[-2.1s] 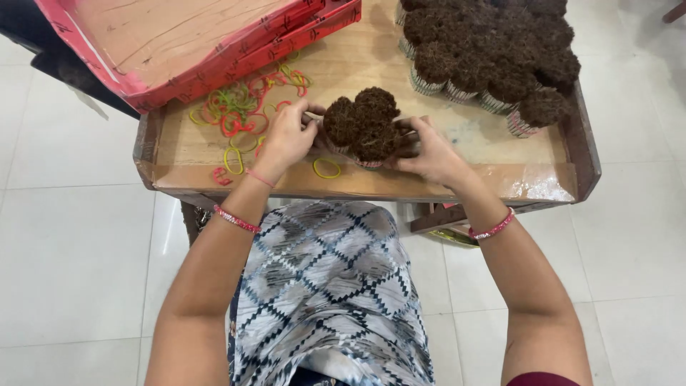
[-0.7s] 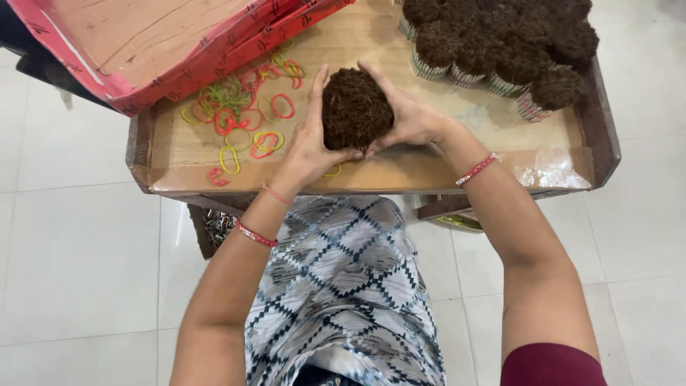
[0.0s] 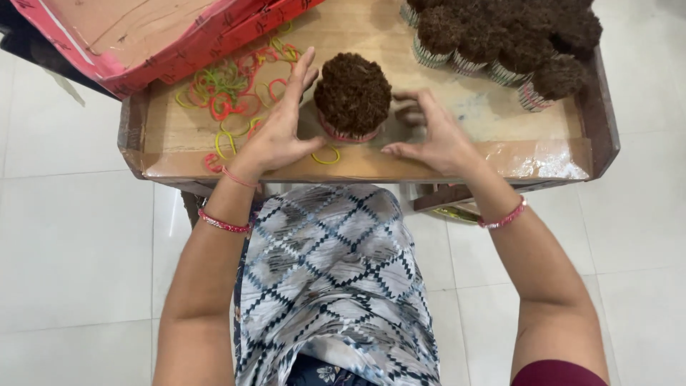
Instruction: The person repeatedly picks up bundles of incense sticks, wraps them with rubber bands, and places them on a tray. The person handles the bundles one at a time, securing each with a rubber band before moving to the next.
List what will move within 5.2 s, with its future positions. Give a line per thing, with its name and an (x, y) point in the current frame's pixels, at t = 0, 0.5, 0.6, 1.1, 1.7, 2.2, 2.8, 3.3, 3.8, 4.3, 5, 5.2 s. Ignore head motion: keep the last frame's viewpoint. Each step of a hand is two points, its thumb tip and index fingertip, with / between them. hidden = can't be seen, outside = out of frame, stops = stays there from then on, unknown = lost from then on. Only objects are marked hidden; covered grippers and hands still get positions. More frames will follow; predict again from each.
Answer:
bundle of brown-tipped silver sticks: (352, 99) (347, 106) (345, 111) (354, 106) (374, 116) (379, 134) (427, 124) (379, 105) (368, 107) (387, 106) (398, 122) (403, 117)
left hand: (327, 143)/(309, 50) (345, 148)/(311, 54) (339, 157)/(307, 60) (336, 147)/(312, 58) (347, 146)/(332, 74) (378, 184)/(423, 170) (369, 201)/(380, 191) (341, 115)/(342, 58) (355, 148)/(343, 53) (370, 129)/(352, 34) (403, 170)/(438, 155) (408, 162)/(434, 141)
right hand: (383, 156)/(396, 93) (350, 151)/(370, 63) (356, 162)/(373, 62) (357, 164)/(391, 51) (376, 148)/(380, 88) (392, 162)/(381, 147) (455, 145)/(416, 111) (359, 164)/(433, 93) (361, 158)/(416, 55) (385, 138)/(405, 73) (402, 153)/(402, 111) (416, 146)/(399, 134)

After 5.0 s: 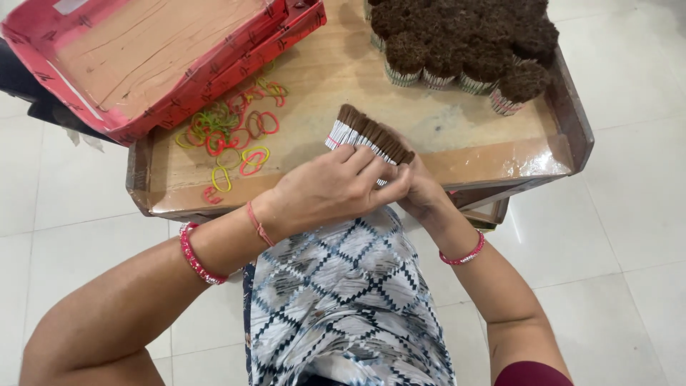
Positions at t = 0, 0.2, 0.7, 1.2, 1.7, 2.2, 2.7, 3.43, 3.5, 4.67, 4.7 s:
bundle of brown-tipped silver sticks: (370, 139) (375, 134) (403, 118) (345, 115) (337, 116) (340, 112) (358, 129) (368, 138) (378, 136) (345, 118) (342, 118)
left hand: (372, 183)/(402, 166) (374, 175)/(393, 153) (297, 162)/(299, 148) (305, 136)/(297, 83) (328, 161)/(309, 86) (325, 149)/(304, 88) (347, 176)/(377, 144) (360, 201)/(365, 184) (364, 219)/(370, 201) (309, 97)/(318, 84) (312, 96)/(322, 85)
right hand: (381, 167)/(378, 128) (396, 159)/(381, 150) (392, 144)/(421, 102) (364, 166)/(413, 83) (339, 161)/(368, 67) (341, 152)/(365, 64) (372, 156)/(364, 132) (400, 155)/(369, 145) (408, 148)/(372, 135) (370, 114)/(380, 94) (361, 116)/(373, 97)

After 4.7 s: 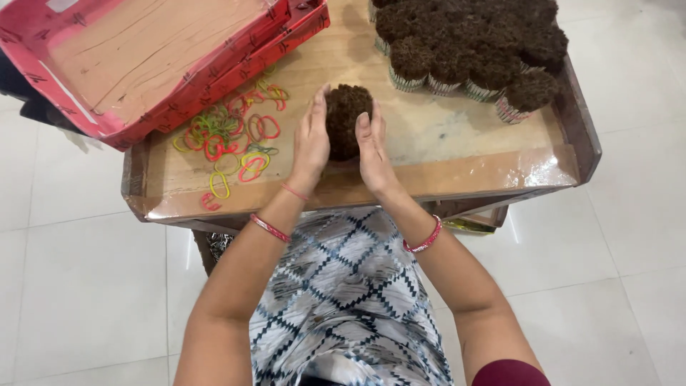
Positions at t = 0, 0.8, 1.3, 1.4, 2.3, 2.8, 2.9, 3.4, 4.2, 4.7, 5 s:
bundle of brown-tipped silver sticks: (346, 121) (364, 129) (337, 126) (332, 134) (333, 135) (343, 136) (347, 135) (340, 134) stops
yellow rubber band: (219, 184) (219, 184) (219, 184) (219, 184) (219, 184) (219, 184) (219, 184) (219, 184) (195, 158) (177, 139) (177, 203)
yellow rubber band: (321, 186) (321, 186) (262, 148) (250, 153) stops
small twisted red rubber band: (210, 202) (210, 202) (210, 202) (210, 202) (210, 202) (210, 202) (210, 202) (210, 202) (200, 209) (194, 213) (217, 168)
left hand: (316, 98)/(326, 86) (368, 116)/(360, 82) (275, 131)/(267, 110) (289, 121)/(292, 102) (337, 176)/(292, 92) (334, 175)/(301, 83) (325, 132)/(289, 92) (296, 124)/(293, 100) (233, 176)/(221, 163) (171, 150)/(155, 135) (164, 214)/(153, 198)
right hand: (365, 120)/(378, 100) (398, 125)/(375, 109) (387, 108)/(371, 97) (374, 126)/(366, 108) (348, 179)/(367, 97) (359, 191)/(394, 102) (352, 185)/(394, 97) (333, 179)/(375, 81) (383, 180)/(428, 116) (222, 239)/(204, 212) (223, 179)/(204, 151)

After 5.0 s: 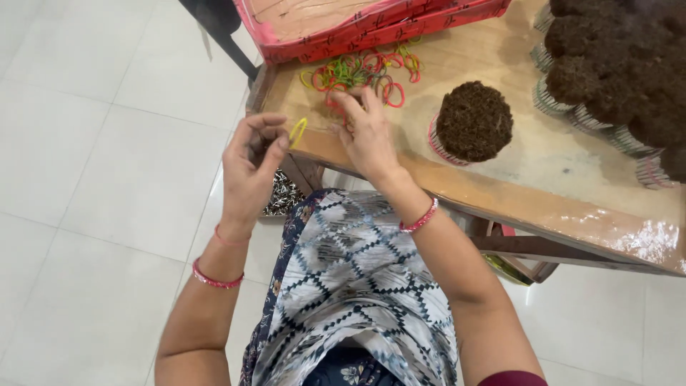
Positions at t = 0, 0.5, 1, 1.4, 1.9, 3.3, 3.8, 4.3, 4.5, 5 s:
bundle of brown-tipped silver sticks: (472, 123) (472, 123) (472, 123) (463, 126) (475, 128) (485, 134) (472, 127) (479, 126) (480, 123) (481, 129)
yellow rubber band: (297, 133) (395, 226) (479, 105) (441, 164) hidden hidden hidden hidden hidden hidden
yellow rubber band: (372, 113) (372, 113) (372, 113) (372, 113) hidden (455, 181) (451, 163) hidden hidden hidden
left hand: (285, 138)/(281, 120) (369, 216)/(370, 205) (399, 126)/(446, 92) (422, 104)/(452, 85) (408, 110)/(420, 100) (398, 189)/(441, 176) (426, 106)/(456, 87) (435, 139)/(444, 88) (458, 157)/(460, 74) (451, 164)/(466, 88)
right hand: (335, 129)/(334, 95) (441, 228)/(434, 220) (498, 198)/(533, 124) (481, 172)/(492, 107) (475, 175)/(502, 122) (485, 224)/(486, 198) (489, 176)/(509, 112) (476, 178)/(534, 95) (460, 167)/(520, 80) (459, 166)/(538, 90)

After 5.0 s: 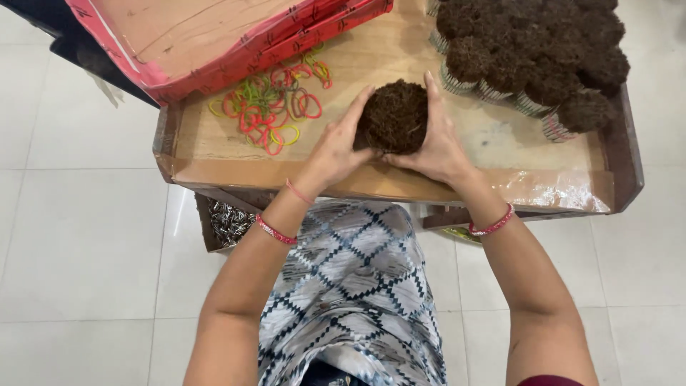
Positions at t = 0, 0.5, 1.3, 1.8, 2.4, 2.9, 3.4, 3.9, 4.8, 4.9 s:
bundle of brown-tipped silver sticks: (394, 118) (395, 113) (412, 95) (404, 99) (406, 103) (404, 200) (396, 210) (403, 211) (413, 112) (416, 100)
left hand: (377, 158)/(368, 82) (372, 152)/(368, 80) (334, 126)/(330, 91) (331, 124)/(329, 94) (331, 123)/(329, 96) (408, 253)/(378, 162) (395, 262)/(362, 178) (386, 261)/(345, 177) (304, 183)/(304, 164) (289, 149)/(289, 131)
right hand: (384, 158)/(433, 71) (388, 151)/(427, 59) (390, 127)/(426, 44) (391, 130)/(417, 60) (390, 138)/(418, 66) (459, 186)/(419, 161) (447, 197)/(395, 172) (452, 202)/(382, 176) (399, 144)/(416, 81) (398, 129)/(420, 66)

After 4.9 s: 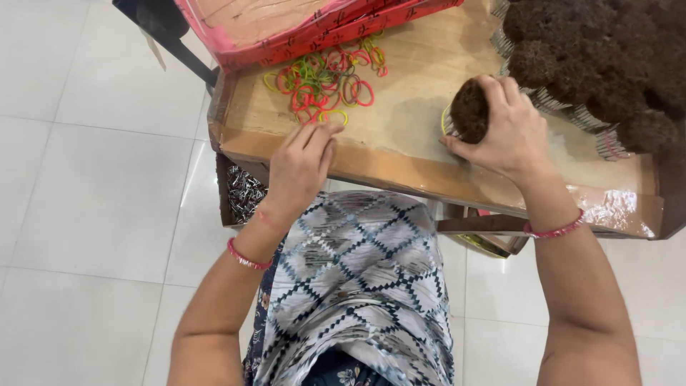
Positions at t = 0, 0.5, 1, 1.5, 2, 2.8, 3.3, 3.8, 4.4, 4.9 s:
bundle of brown-tipped silver sticks: (468, 113) (440, 200) (422, 240) (446, 233) (469, 219) (538, 212) (495, 232) (480, 224) (448, 238) (441, 237)
yellow rubber band: (333, 118) (402, 159) (382, 192) (455, 198) (425, 226) (417, 237) (410, 194) (432, 231) (423, 228) (425, 234)
left hand: (336, 142)/(341, 124) (392, 159)/(401, 134) (367, 205)/(383, 177) (441, 292)/(478, 204) (441, 284)/(431, 255) (305, 248)/(324, 264) (394, 207)/(389, 149) (446, 294)/(435, 178) (436, 268)/(430, 180) (407, 180)/(415, 177)
right hand: (445, 139)/(479, 79) (481, 218)/(428, 156) (480, 232)/(405, 198) (454, 251)/(448, 206) (527, 236)/(498, 201) (602, 245)/(561, 182) (558, 275)/(512, 185) (499, 262)/(520, 183) (401, 273)/(466, 223) (413, 283)/(444, 207)

